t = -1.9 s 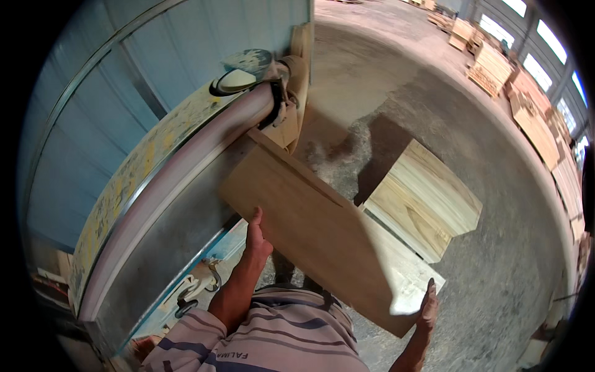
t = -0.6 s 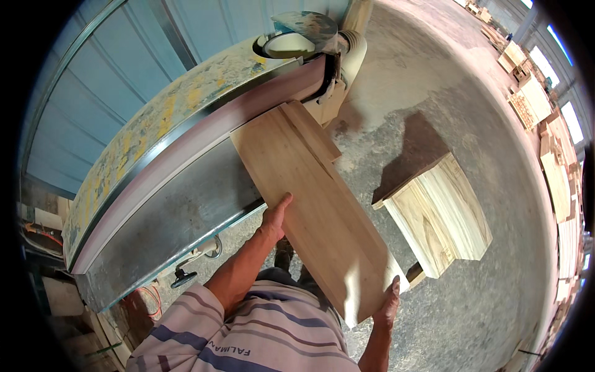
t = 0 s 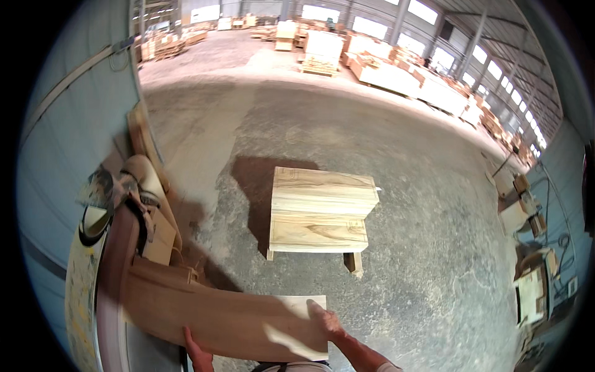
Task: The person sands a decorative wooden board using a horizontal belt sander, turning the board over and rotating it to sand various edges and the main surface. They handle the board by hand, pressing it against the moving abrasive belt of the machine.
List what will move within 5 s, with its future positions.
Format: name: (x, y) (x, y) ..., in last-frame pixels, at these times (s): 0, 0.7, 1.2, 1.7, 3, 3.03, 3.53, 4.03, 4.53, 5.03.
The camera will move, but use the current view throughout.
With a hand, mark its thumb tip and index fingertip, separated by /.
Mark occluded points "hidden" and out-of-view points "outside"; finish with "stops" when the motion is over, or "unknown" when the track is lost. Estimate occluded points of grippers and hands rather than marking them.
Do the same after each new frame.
carved wooden board: (223, 323) (219, 321) (228, 319) (219, 319) (216, 321) (215, 319) (221, 319) (197, 297) (242, 269) (272, 316)
left hand: (184, 327)/(193, 322) (181, 328)/(190, 321) (197, 327)/(200, 326) (190, 325)/(196, 324) (189, 327)/(194, 323) (188, 327)/(193, 323) (183, 325)/(191, 318) (170, 322)/(168, 309) (235, 308)/(228, 296) (247, 339)/(239, 326)
right hand: (313, 310)/(308, 307) (310, 306)/(304, 300) (331, 298)/(323, 294) (327, 299)/(321, 293) (324, 299)/(316, 296) (324, 299)/(315, 296) (314, 308)/(310, 300) (331, 297)/(318, 304) (356, 267)/(335, 262) (347, 283)/(318, 280)

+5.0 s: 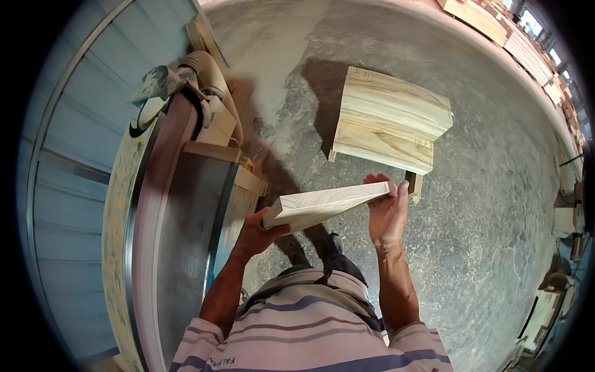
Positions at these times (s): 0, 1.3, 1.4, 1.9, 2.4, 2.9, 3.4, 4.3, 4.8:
carved wooden board: (321, 206) (242, 187) (254, 191) (289, 217) (278, 211) (267, 210) stops
left hand: (287, 230)/(283, 215) (170, 214)/(184, 192) (178, 217)/(191, 198) (220, 227)/(234, 216) (249, 222)/(253, 218) (240, 212)/(245, 213) (236, 213)/(243, 212) (242, 214)/(245, 215) (236, 213)/(241, 212)
right hand: (410, 185)/(380, 175) (411, 195)/(397, 185) (417, 196)/(405, 185) (424, 209)/(410, 198) (400, 204)/(391, 198) (386, 205)/(376, 197) (380, 202)/(368, 195) (388, 205)/(375, 198) (384, 204)/(372, 199)

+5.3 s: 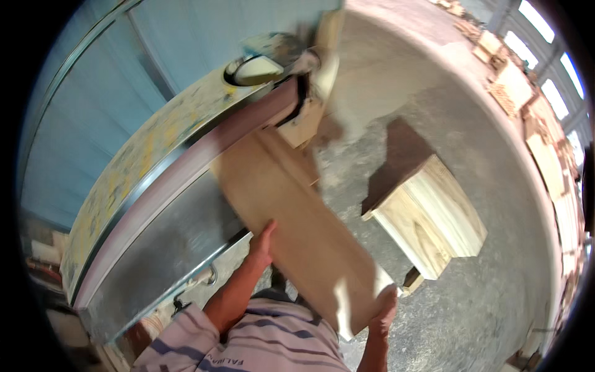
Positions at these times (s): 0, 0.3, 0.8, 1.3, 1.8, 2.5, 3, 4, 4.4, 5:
carved wooden board: (302, 234) (307, 234) (310, 213) (367, 186) (379, 277) (361, 288) (359, 297) (371, 289) (418, 299) (379, 233)
left hand: (272, 223)/(275, 223) (267, 219)/(279, 218) (257, 207)/(273, 199) (328, 233)/(324, 208) (337, 282)/(340, 271) (320, 285)/(324, 276) (316, 289)/(325, 279) (327, 283)/(340, 272) (383, 226)/(387, 234) (359, 252)/(363, 242)
right hand: (395, 299)/(388, 286) (387, 292)/(387, 283) (402, 295)/(384, 292) (398, 288)/(390, 281) (429, 308)/(406, 287) (405, 309)/(380, 294) (401, 319)/(373, 300) (389, 335)/(393, 324) outside (415, 353)/(409, 335)

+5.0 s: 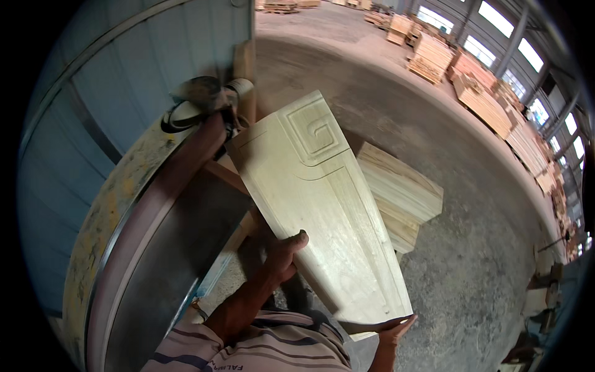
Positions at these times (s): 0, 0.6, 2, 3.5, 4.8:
carved wooden board: (327, 221) (307, 211) (271, 249) (266, 248) (265, 251)
left hand: (309, 237)/(312, 229) (305, 257)/(304, 252) (242, 245)/(244, 248) (233, 241)/(235, 243) (223, 243)/(232, 243)
right hand: (418, 317)/(404, 304) (389, 282)/(375, 277) (378, 273)/(369, 265) (368, 267)/(358, 264) (356, 273)/(349, 273)

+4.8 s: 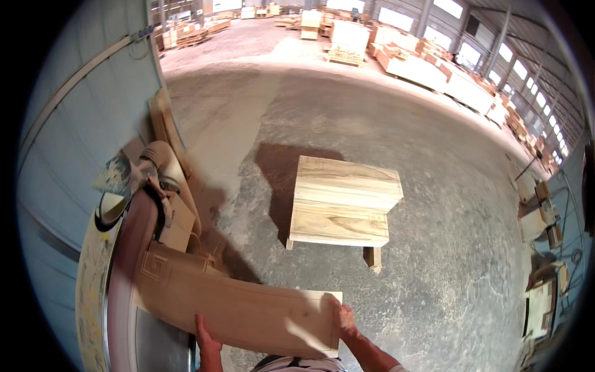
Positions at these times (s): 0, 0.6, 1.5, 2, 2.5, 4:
carved wooden board: (237, 312) (237, 306) (209, 262) (295, 289) (287, 321) (242, 275)
left hand: (197, 316)/(206, 310) (194, 313)/(201, 312) (151, 284)/(156, 273) (273, 318)/(265, 306) (257, 338)/(252, 325) (220, 309)/(212, 297)
right hand: (333, 302)/(327, 302) (321, 305)/(320, 298) (369, 284)/(351, 281) (383, 273)/(359, 263) (354, 292)/(330, 287) (357, 300)/(360, 296)

